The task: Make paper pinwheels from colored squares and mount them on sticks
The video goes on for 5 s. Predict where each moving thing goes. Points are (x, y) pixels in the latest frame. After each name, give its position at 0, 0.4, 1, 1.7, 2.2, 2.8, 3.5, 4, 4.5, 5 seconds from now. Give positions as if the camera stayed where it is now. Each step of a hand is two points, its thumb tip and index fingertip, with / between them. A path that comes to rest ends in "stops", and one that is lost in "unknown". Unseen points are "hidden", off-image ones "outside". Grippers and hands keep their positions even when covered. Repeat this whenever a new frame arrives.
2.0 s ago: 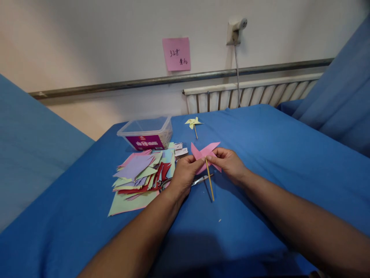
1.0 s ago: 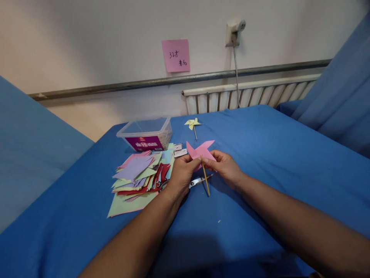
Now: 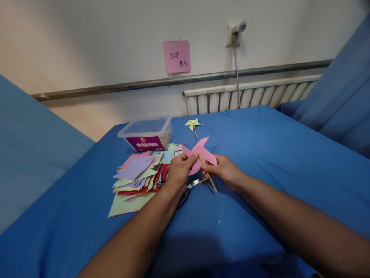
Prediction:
pink paper pinwheel on a stick: (198, 154) (199, 150) (199, 151) (198, 153) (199, 155) (202, 160) (206, 165) (205, 163) (207, 163) (208, 167)
left hand: (200, 155)/(199, 158) (196, 151)/(197, 156) (197, 152)/(197, 149) (197, 150)/(197, 151) (200, 154)/(198, 157) (202, 159)/(198, 160) (210, 164)/(210, 160) (208, 162)/(206, 159) (208, 163)/(207, 159) (210, 165)/(212, 159)
right hand: (201, 167)/(203, 166) (203, 160)/(202, 161) (204, 162)/(203, 165) (204, 162)/(203, 157) (200, 165)/(199, 166) (211, 152)/(208, 155) (210, 155)/(208, 155) (210, 155)/(207, 155) (210, 157)/(208, 157) (213, 153)/(207, 156)

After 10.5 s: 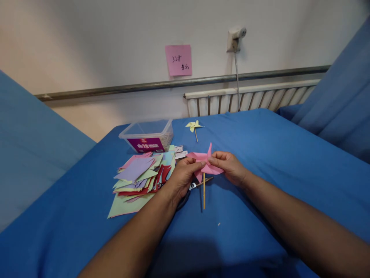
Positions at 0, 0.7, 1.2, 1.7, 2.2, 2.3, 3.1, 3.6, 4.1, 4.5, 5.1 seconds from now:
pink paper pinwheel on a stick: (206, 164) (202, 161) (202, 161) (202, 162) (199, 160) (199, 160) (207, 159) (207, 159) (194, 154) stops
left hand: (208, 163)/(206, 162) (204, 161)/(199, 164) (204, 160)/(203, 158) (204, 161)/(202, 161) (203, 159)/(204, 157) (202, 159)/(202, 157) (203, 160)/(206, 160) (205, 160)/(205, 162) (195, 154)/(192, 158) (196, 156)/(191, 156) (196, 157)/(191, 159)
right hand: (208, 160)/(209, 162) (205, 166)/(207, 163) (202, 168)/(206, 166) (202, 169)/(205, 162) (206, 161)/(207, 160) (209, 159)/(207, 156) (210, 159)/(207, 158) (208, 161)/(205, 159) (204, 164)/(201, 168) (200, 175)/(204, 173) (200, 176)/(204, 174)

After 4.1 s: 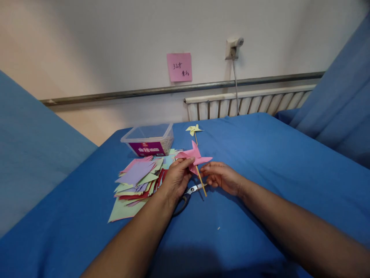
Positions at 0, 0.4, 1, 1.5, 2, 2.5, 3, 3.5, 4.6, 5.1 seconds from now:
pink paper pinwheel on a stick: (195, 158) (195, 159) (195, 161) (193, 159) (194, 151) (208, 130) (200, 130) stops
left hand: (196, 158)/(193, 162) (197, 160)/(192, 160) (197, 161)/(191, 163) (194, 159)/(189, 160) (187, 154)/(189, 157) (191, 158)/(190, 158) (195, 163)/(194, 163) (196, 164)/(195, 163) (204, 170)/(205, 172) (198, 168)/(200, 170)
right hand: (204, 168)/(201, 172) (200, 179)/(204, 177) (201, 180)/(204, 178) (201, 181)/(205, 180) (202, 173)/(207, 175) (212, 145)/(214, 150) (207, 138)/(208, 139) (205, 136)/(209, 139) (203, 163)/(202, 168) (199, 167)/(201, 173)

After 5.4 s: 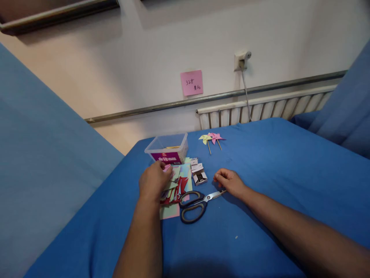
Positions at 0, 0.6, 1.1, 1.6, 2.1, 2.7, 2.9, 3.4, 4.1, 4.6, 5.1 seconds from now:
purple paper square with diagonal cuts: hidden hidden hidden (170, 160) (223, 164) (216, 161) (216, 162) (215, 164) (215, 164) (216, 170) (212, 169)
left hand: (172, 167)/(166, 168) (170, 174)/(167, 183) (168, 168)/(165, 174) (162, 159)/(155, 157) (212, 172)/(219, 175) (203, 167)/(203, 154) (201, 164)/(200, 157) (210, 166)/(208, 168) (212, 167)/(209, 172) (207, 164)/(208, 163) (209, 166)/(208, 166)
right hand: (215, 175)/(215, 181) (214, 180)/(216, 184) (214, 182)/(216, 185) (213, 176)/(214, 181) (231, 156)/(222, 160) (223, 164)/(219, 163) (223, 164)/(219, 163) (222, 166)/(218, 169) (223, 164)/(219, 166) (222, 167)/(223, 169) (221, 168)/(219, 166)

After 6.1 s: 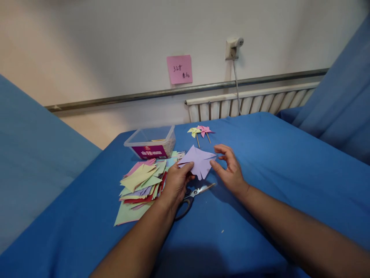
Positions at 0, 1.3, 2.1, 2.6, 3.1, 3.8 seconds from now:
left hand: (195, 163)/(193, 160) (200, 165)/(198, 162) (198, 164)/(195, 160) (198, 164)/(195, 161) (199, 167)/(197, 160) (205, 169)/(203, 162)
right hand: (212, 164)/(214, 150) (205, 178)/(206, 180) (205, 179)/(202, 175) (201, 181)/(200, 182) (205, 174)/(204, 175) (207, 170)/(208, 170)

